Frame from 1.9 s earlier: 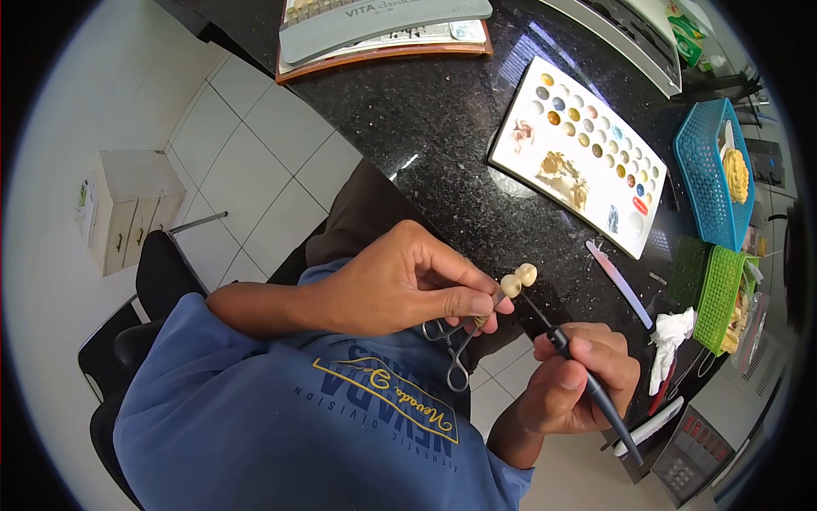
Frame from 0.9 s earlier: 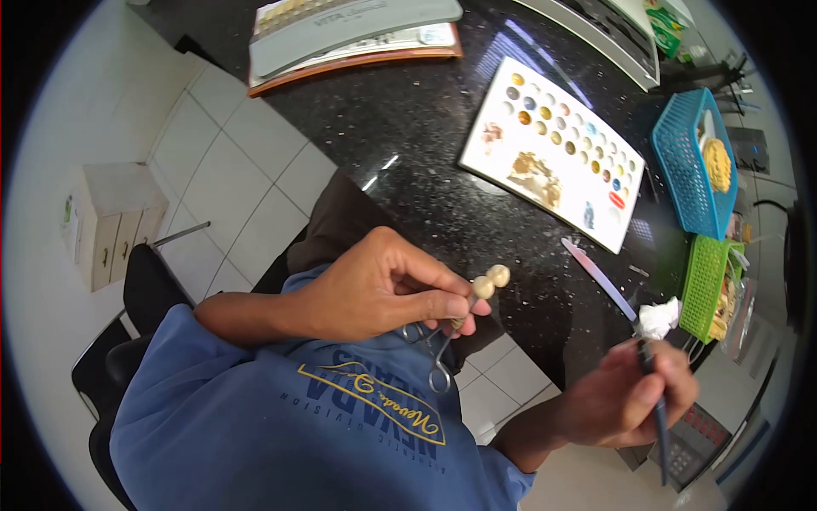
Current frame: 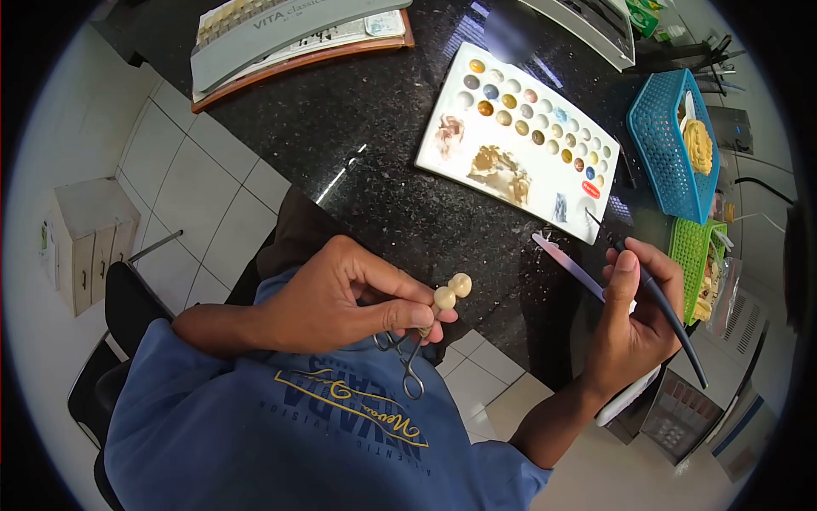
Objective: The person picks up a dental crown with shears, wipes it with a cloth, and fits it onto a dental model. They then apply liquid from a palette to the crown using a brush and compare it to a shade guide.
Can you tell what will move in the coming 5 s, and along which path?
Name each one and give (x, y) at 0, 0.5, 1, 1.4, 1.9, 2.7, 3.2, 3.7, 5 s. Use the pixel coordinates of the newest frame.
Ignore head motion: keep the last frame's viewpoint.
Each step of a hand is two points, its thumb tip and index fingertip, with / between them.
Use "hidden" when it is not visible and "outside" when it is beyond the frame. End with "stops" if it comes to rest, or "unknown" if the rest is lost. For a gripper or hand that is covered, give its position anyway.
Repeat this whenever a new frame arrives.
black fine-tipped brush: (657, 295) (545, 380) (542, 376) (539, 375) (538, 376) (539, 382) (646, 368) (652, 301) (544, 368)
ivory two-tooth dental crown: (452, 291) (465, 277) (464, 277) (463, 277) (464, 275) (467, 274) (462, 269) hidden (467, 259)
right hand: (627, 252)/(632, 246) (531, 378)/(554, 352) (518, 366)/(540, 342) (522, 375)/(539, 341) (516, 368)/(535, 345) (510, 367)/(533, 344) (636, 331)/(638, 317) (624, 260)/(628, 254) (519, 352)/(541, 332)

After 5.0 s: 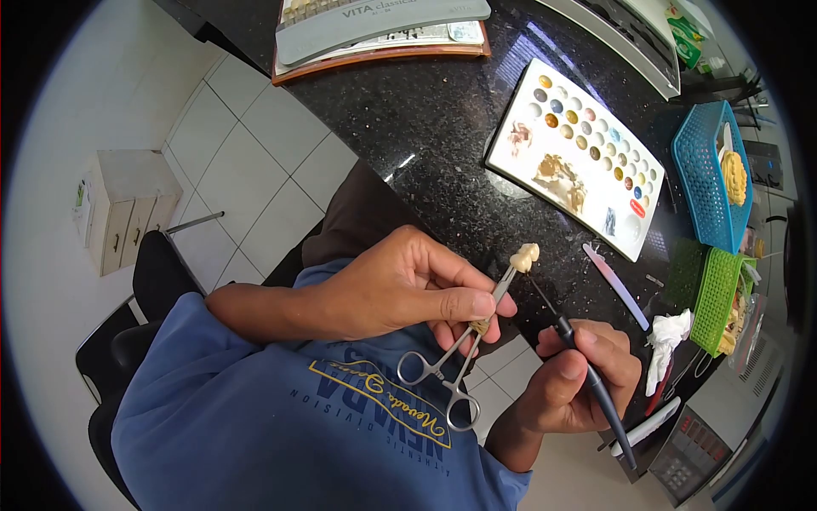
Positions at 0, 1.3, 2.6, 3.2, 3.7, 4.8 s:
black fine-tipped brush: (587, 367) (592, 388) (685, 366) (613, 370) (587, 365) (585, 363)
curved steel forceps (shears): (475, 331) (480, 330) (475, 333) (470, 320) (470, 312) (470, 311)
ivory two-tooth dental crown: (525, 257) (525, 257) (512, 287) (513, 274) (514, 253) (516, 256)
left hand: (491, 304)/(502, 310) (491, 305)/(504, 309) (484, 314)/(500, 314) (484, 323)/(507, 318) (482, 301)/(506, 288) (482, 307)/(503, 296)
right hand: (566, 349)/(587, 331) (581, 373)/(604, 351) (679, 341)/(683, 325) (609, 369)/(619, 336) (567, 344)/(589, 329) (561, 339)/(584, 324)

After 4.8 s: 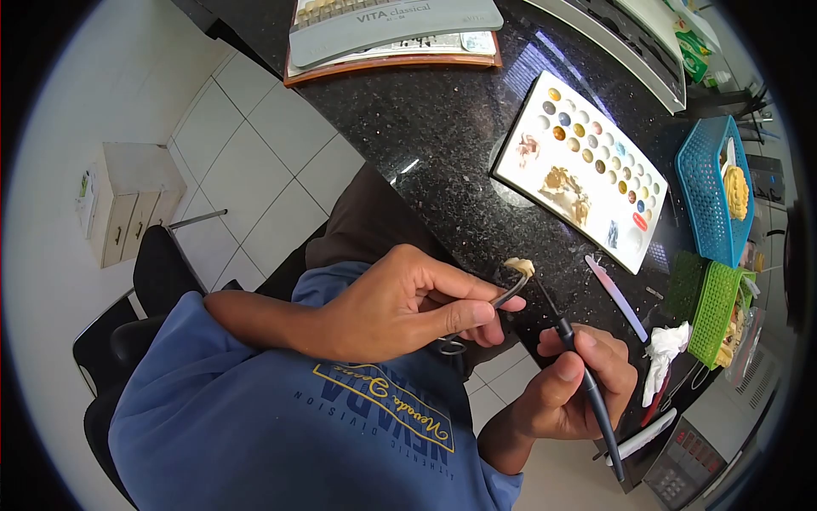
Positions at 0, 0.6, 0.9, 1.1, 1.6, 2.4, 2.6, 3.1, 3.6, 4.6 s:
black fine-tipped brush: (585, 372) (580, 382) (573, 387) (578, 382) (571, 388) (575, 393) (575, 404) (521, 426) (560, 446) (679, 323)
curved steel forceps (shears): (472, 318) (469, 328) (469, 328) (466, 329) (462, 331) (462, 334) (463, 334) (465, 337) (464, 336) (488, 325)
ivory two-tooth dental crown: (520, 266) (514, 280) (515, 280) (513, 281) (512, 284) (509, 290) (510, 282) (521, 276) (520, 276) (534, 267)
left hand: (485, 315)/(505, 305) (483, 328)/(503, 310) (482, 329)/(503, 310) (482, 330)/(504, 309) (481, 332)/(503, 308) (482, 335)/(499, 306) (485, 334)/(498, 309) (495, 333)/(503, 307) (492, 329)/(502, 307) (495, 315)/(507, 311)
right hand: (561, 349)/(584, 334) (568, 381)/(590, 352) (553, 374)/(581, 352) (555, 376)/(582, 353) (557, 382)/(582, 358) (554, 390)/(580, 366) (567, 406)/(582, 376) (495, 407)/(518, 406) (549, 438)/(576, 419) (659, 289)/(670, 282)

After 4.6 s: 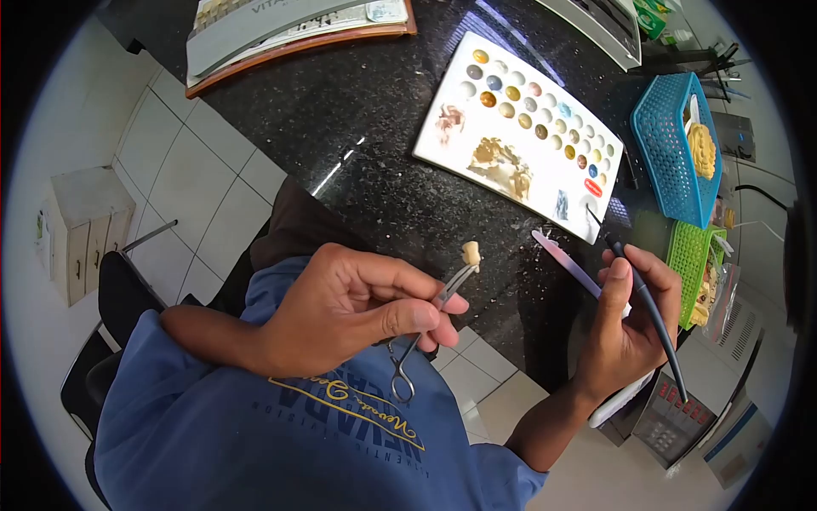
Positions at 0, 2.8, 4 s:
black fine-tipped brush: (646, 296) (560, 371) (557, 369)
curved steel forceps (shears): (426, 322) (413, 321) (402, 327)
ivory two-tooth dental crown: (471, 253) (480, 279) (482, 273)
right hand: (621, 261)/(633, 253) (542, 366)/(566, 346) (547, 368)/(567, 340)

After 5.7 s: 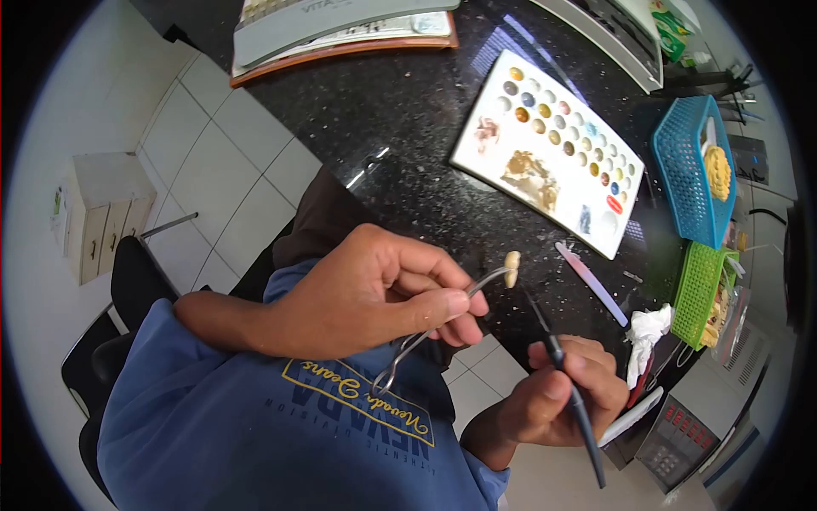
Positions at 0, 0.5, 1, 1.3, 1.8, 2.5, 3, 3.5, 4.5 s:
black fine-tipped brush: (571, 386) (660, 317) (663, 343) (566, 367) (560, 368) (556, 374) (554, 376) (554, 373) (615, 389)
curved steel forceps (shears): (440, 319) (450, 342) (470, 338) (473, 339) (472, 339) (476, 339) (476, 339) (472, 337) (468, 336)
ivory two-tooth dental crown: (512, 268) (510, 287) (507, 250) stops
left hand: (458, 301)/(472, 309) (461, 323)/(472, 329) (475, 309)/(487, 314) stops
right hand: (546, 373)/(581, 355) (636, 281)/(645, 274) (650, 313)/(659, 308) (537, 354)/(574, 342) (530, 349)/(561, 331) (525, 355)/(566, 339) (520, 353)/(557, 340) (531, 355)/(557, 338) (608, 378)/(624, 353)

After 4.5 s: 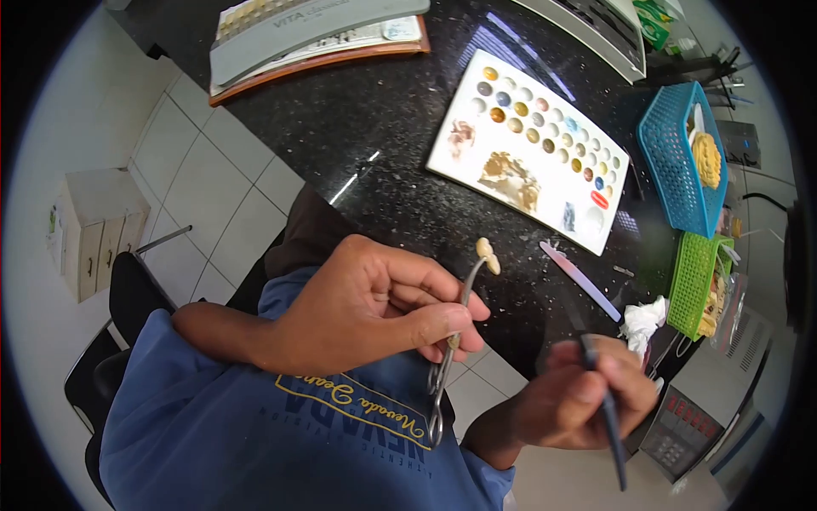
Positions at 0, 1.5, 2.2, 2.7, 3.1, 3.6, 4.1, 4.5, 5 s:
black fine-tipped brush: (603, 390) (558, 377) (552, 380) (552, 372) (546, 374) (550, 375) (650, 325) (648, 314) (622, 377)
curved steel forceps (shears): (452, 341) (455, 344) (453, 342) (451, 340) (450, 341) (445, 340) (439, 352) stops
right hand: (595, 379)/(612, 352) (527, 365)/(570, 347) (521, 359)/(553, 344) (526, 360)/(562, 347) (518, 358)/(556, 341) (521, 362)/(560, 350) (628, 289)/(641, 283) (623, 275)/(635, 269) (605, 353)/(629, 341)

